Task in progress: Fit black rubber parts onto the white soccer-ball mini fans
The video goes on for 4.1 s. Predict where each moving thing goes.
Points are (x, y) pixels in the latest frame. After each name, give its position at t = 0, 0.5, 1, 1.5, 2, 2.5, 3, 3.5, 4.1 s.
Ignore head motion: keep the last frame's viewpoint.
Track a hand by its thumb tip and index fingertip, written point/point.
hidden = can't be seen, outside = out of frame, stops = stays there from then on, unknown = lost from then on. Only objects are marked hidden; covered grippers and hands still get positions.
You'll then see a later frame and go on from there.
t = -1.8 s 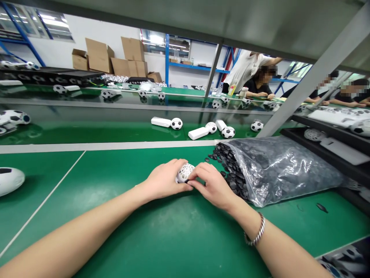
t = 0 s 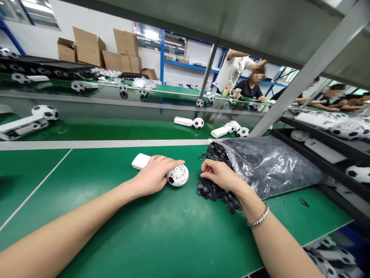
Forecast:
white soccer-ball mini fan: (166, 171) (167, 171) (168, 170) (172, 171) (173, 167) (173, 170) (172, 168) (171, 169) (175, 166)
left hand: (164, 174)/(186, 163) (184, 195)/(185, 163) (185, 187)/(184, 167) (186, 192)/(185, 168) (170, 190)/(184, 170) (177, 186)/(185, 169) (175, 184)/(183, 170) (174, 186)/(183, 170) (180, 188)/(186, 172)
right hand: (203, 174)/(203, 174) (189, 183)/(180, 185) (184, 177)/(182, 163) (201, 163)/(201, 161) (191, 177)/(180, 180) (179, 183)/(182, 169) (177, 183)/(181, 170) (178, 185)/(182, 172) (181, 182)/(183, 174)

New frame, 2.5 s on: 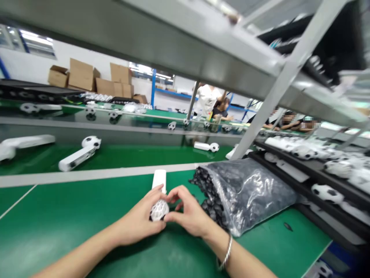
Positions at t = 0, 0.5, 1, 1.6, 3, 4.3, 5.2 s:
white soccer-ball mini fan: (160, 199) (158, 197) (158, 198) (161, 194) (162, 197) (163, 195) (166, 193)
left hand: (162, 221)/(171, 198) (160, 218)/(169, 199) (159, 220)/(169, 199) (165, 222)/(171, 202) (161, 227)/(171, 195) (165, 224)/(174, 200) (156, 212)/(162, 190)
right hand: (164, 217)/(167, 200) (161, 217)/(167, 201) (163, 220)/(168, 203) (166, 215)/(168, 205) (169, 214)/(168, 217) (163, 217)/(171, 214) (187, 193)/(186, 191)

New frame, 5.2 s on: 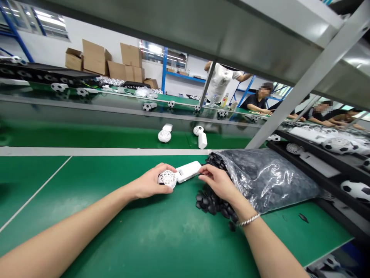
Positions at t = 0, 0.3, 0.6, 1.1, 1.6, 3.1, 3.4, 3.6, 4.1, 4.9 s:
white soccer-ball mini fan: (178, 175) (179, 177) (179, 177) (178, 177) (179, 177) (164, 135) stops
white soccer-ball mini fan: hidden outside outside outside outside (120, 162) (136, 188) (148, 184) (152, 187) (158, 181)
left hand: (171, 190)/(176, 172) (169, 191)/(177, 174) (169, 192)/(178, 175) (177, 194)/(178, 176) (174, 190)/(177, 177) (170, 173)/(177, 157) (153, 187)/(150, 178) (155, 190)/(148, 179) (165, 189)/(164, 166) (171, 190)/(173, 168)
right hand: (200, 176)/(199, 175) (190, 184)/(186, 183) (183, 188)/(180, 187) (178, 187)/(176, 189) (175, 185)/(180, 185) (187, 184)/(183, 165) (208, 213)/(208, 189) (198, 206)/(198, 183) (204, 168)/(202, 166) (200, 173)/(198, 170)

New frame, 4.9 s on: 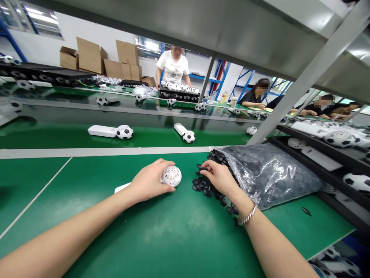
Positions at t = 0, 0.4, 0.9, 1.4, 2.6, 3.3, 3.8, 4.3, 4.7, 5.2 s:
white soccer-ball mini fan: (162, 179) (166, 183) (165, 183) (163, 183) (150, 187) (143, 190) (160, 178) (160, 177) (160, 177) (164, 178)
small black rubber part: hidden hidden hidden hidden hidden hidden (186, 180) (185, 183) (178, 186) (179, 190)
left hand: (175, 188)/(175, 166) (170, 192)/(180, 167) (173, 189)/(179, 166) (177, 193)/(179, 167) (185, 191)/(176, 169) (178, 198)/(177, 171) (178, 198)/(178, 168) (179, 196)/(177, 167) (182, 194)/(178, 171) (179, 194)/(180, 172)
right hand: (202, 170)/(201, 167) (193, 177)/(188, 178) (189, 181)/(186, 177) (182, 188)/(175, 188) (198, 163)/(199, 162) (199, 167)/(194, 165) (190, 180)/(185, 173) (186, 183)/(185, 183) (180, 187)/(181, 185) (182, 178)/(186, 170)

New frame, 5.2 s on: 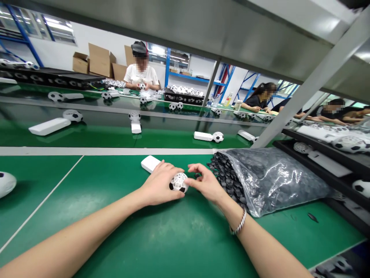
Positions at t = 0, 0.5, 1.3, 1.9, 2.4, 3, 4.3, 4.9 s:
white soccer-ball mini fan: (171, 177) (176, 174) (176, 171) (174, 170) (177, 173) (178, 173) (182, 172) (186, 178)
small black rubber part: hidden hidden hidden (189, 183) (185, 185) (183, 189) hidden hidden
left hand: (183, 194)/(184, 172) (183, 199)/(188, 176) (178, 190)/(186, 171) (176, 189)/(184, 171) (176, 193)/(186, 176) (182, 193)/(187, 174) (181, 184)/(184, 172) (177, 190)/(185, 174)
right hand: (186, 178)/(190, 170) (197, 176)/(195, 175) (195, 177)/(189, 172) (190, 182)/(190, 181) (187, 184)/(187, 181) (185, 187)/(187, 186) (208, 169)/(202, 167) (193, 181)/(188, 179)

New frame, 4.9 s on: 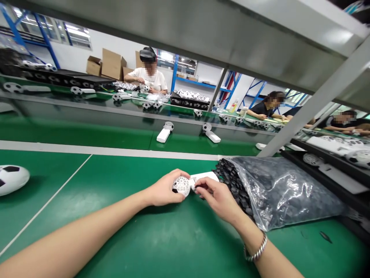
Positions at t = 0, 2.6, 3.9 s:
white soccer-ball mini fan: (12, 179) outside (178, 180)
white soccer-ball mini fan: (191, 184) (157, 135) (157, 135)
left hand: (182, 196)/(190, 179) (8, 191)/outside (186, 192)/(188, 166)
right hand: (199, 188)/(194, 186) (214, 178)/(210, 176) (196, 189)/(195, 189)

